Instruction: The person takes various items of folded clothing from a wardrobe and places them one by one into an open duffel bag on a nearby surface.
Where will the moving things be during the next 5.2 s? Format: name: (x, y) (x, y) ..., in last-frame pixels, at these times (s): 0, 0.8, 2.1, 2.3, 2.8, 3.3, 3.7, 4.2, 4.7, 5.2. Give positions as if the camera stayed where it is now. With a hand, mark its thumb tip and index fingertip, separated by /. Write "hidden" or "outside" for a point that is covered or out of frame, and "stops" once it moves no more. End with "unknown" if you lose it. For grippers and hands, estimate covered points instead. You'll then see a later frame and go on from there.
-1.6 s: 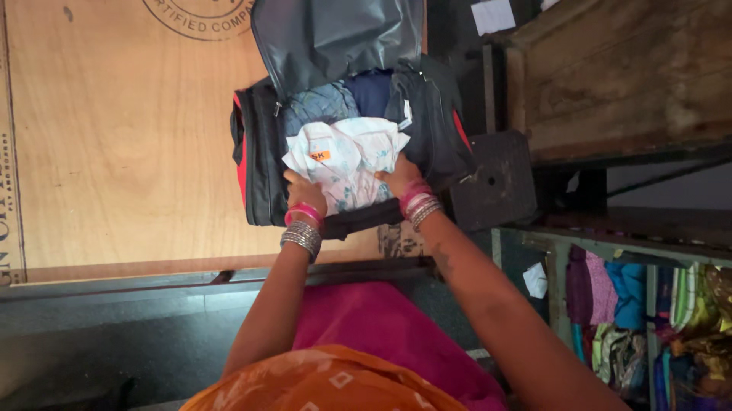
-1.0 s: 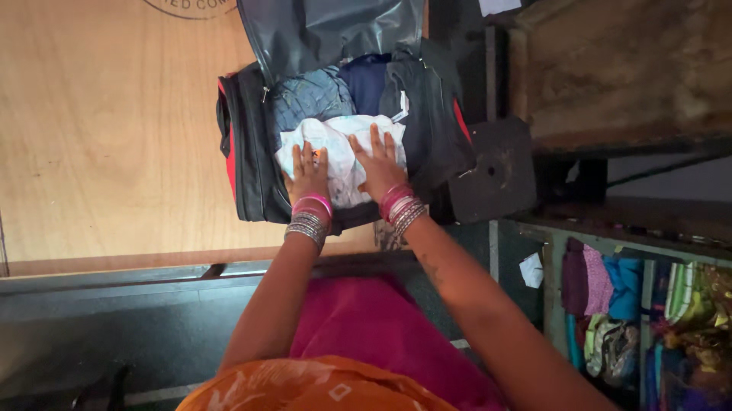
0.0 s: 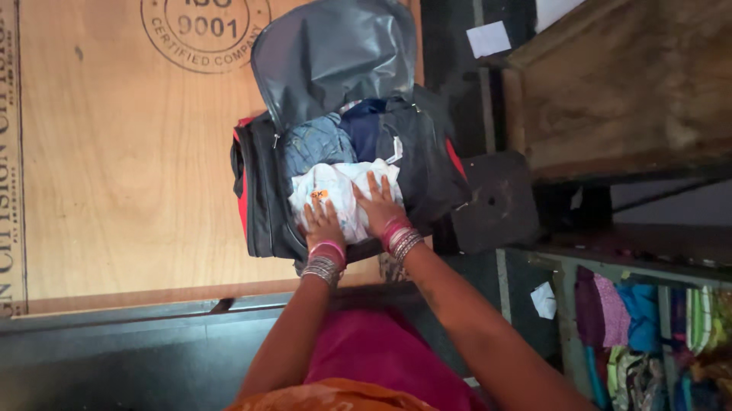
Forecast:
white shirt with orange label: (347, 198) (371, 239) stops
left hand: (334, 239)/(325, 200) (530, 313)/(552, 262) outside outside unknown
right hand: (373, 222)/(351, 184) (558, 314)/(592, 272) outside outside unknown

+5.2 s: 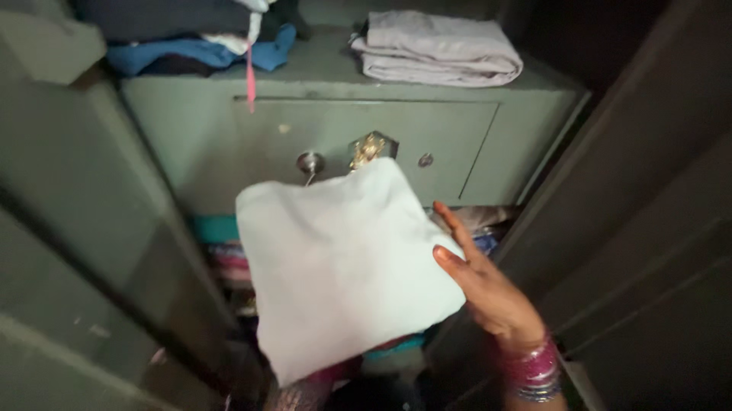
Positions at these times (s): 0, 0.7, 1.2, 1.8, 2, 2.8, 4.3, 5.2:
pale mint folded garment: (343, 268) outside hidden hidden hidden hidden hidden hidden
left hand: (296, 250)/(350, 225) outside unknown
right hand: (436, 257)/(434, 214) outside/(174, 406) outside unknown

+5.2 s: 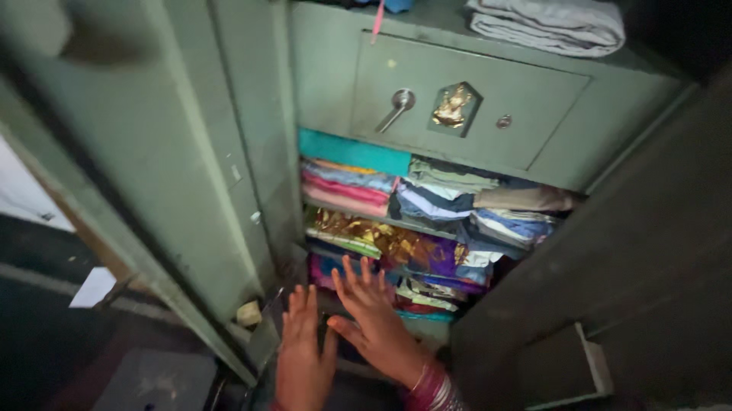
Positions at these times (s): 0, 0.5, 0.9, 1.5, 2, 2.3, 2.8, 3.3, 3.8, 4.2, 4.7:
light grey folded trousers: (547, 23) (547, 23) (547, 23) (547, 23) outside outside outside (538, 42) (440, 241) (376, 348) outside
left hand: (335, 327)/(309, 286) (400, 262)/(401, 238) (527, 193)/(531, 171) outside/(571, 2) outside outside outside (473, 98)/(464, 77) (398, 274)/(374, 231) outside/(304, 369) outside
right hand: (329, 321)/(334, 269) (430, 235)/(426, 201) (698, 43)/outside outside outside outside outside (607, 8)/(552, 11) (485, 213)/(457, 216) (442, 306)/(421, 303) outside

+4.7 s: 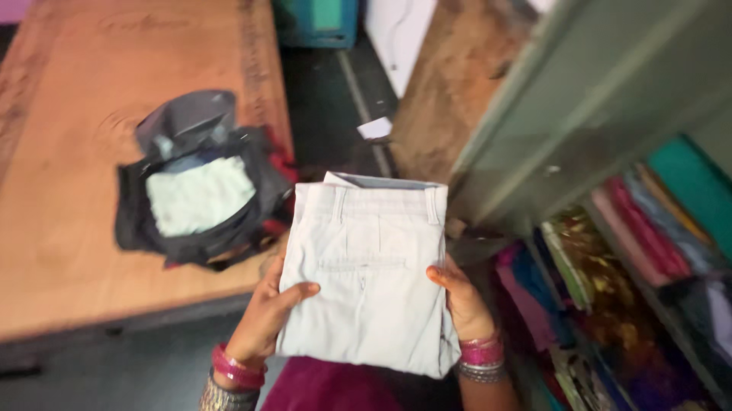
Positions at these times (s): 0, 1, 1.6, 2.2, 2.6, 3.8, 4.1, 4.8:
light grey folded trousers: (366, 274) (204, 199) (202, 188) (197, 181) (186, 182) (175, 182) (180, 183) (181, 189)
left hand: (314, 289)/(308, 245) (157, 203)/(150, 194) (154, 191)/(155, 183) (159, 202)/(156, 189) (153, 195)/(148, 192) (136, 187)/(136, 184) (140, 173)/(135, 167) (144, 176)/(141, 171)
right hand: (430, 272)/(416, 245) (202, 183)/(206, 162) (200, 174)/(208, 148) (172, 182)/(177, 172) (153, 190)/(162, 182) (150, 184)/(151, 160) (154, 191)/(151, 169) (163, 216)/(161, 201)

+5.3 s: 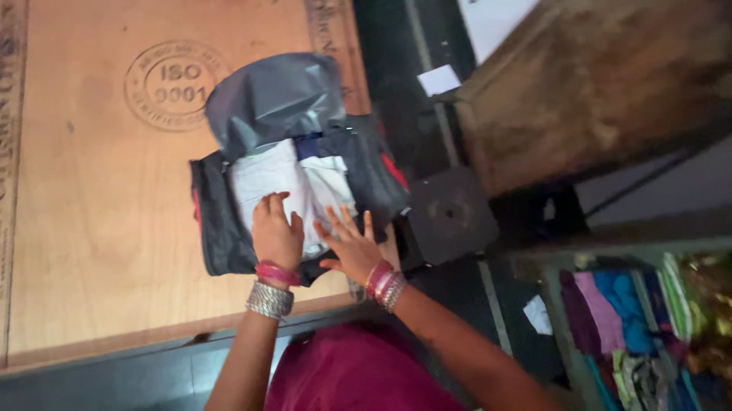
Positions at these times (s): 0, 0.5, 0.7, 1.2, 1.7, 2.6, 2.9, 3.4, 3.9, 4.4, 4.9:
white diamond-patterned garment: hidden hidden hidden hidden hidden outside outside outside outside (711, 260) (398, 288)
left hand: (293, 215)/(285, 193) (507, 281)/(499, 247) (621, 312)/(615, 274) outside outside outside outside outside outside (634, 240)/(690, 224) (359, 321)/(390, 272)
right hand: (323, 266)/(315, 223) (496, 297)/(538, 250) (607, 328)/(674, 284) outside outside outside outside outside outside outside (519, 292)/(522, 262)

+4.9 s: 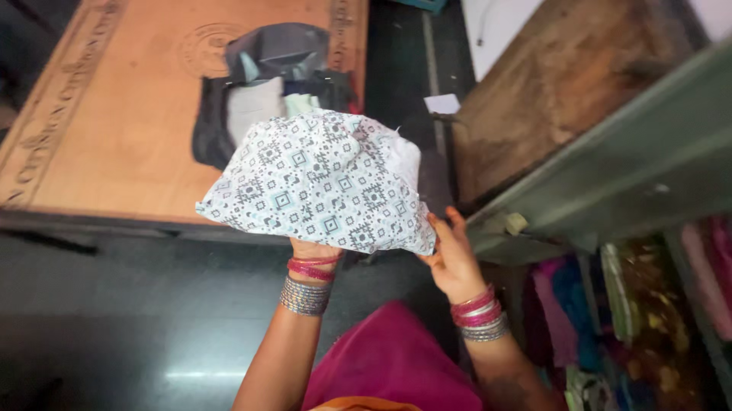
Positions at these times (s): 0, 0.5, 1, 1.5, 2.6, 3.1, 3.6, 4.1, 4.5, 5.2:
white diamond-patterned garment: (326, 183) (267, 176) (258, 135) (257, 118) (313, 115) (298, 92) (306, 112) (307, 116) (315, 125) (305, 117)
left hand: (284, 193)/(321, 164) (223, 195)/(249, 169) (232, 148)/(253, 126) (233, 119)/(243, 121) (310, 141)/(317, 154) (299, 96)/(303, 72) (315, 108)/(315, 79) (325, 91)/(321, 87) (332, 99)/(323, 90) (324, 145)/(334, 136)
right hand: (433, 217)/(448, 201) (339, 173)/(334, 165) (271, 159)/(273, 117) (299, 112)/(278, 105) (320, 85)/(313, 72) (321, 92)/(326, 72) (333, 92)/(333, 82) (337, 90)/(342, 78) (335, 87)/(336, 78) (314, 128)/(326, 132)

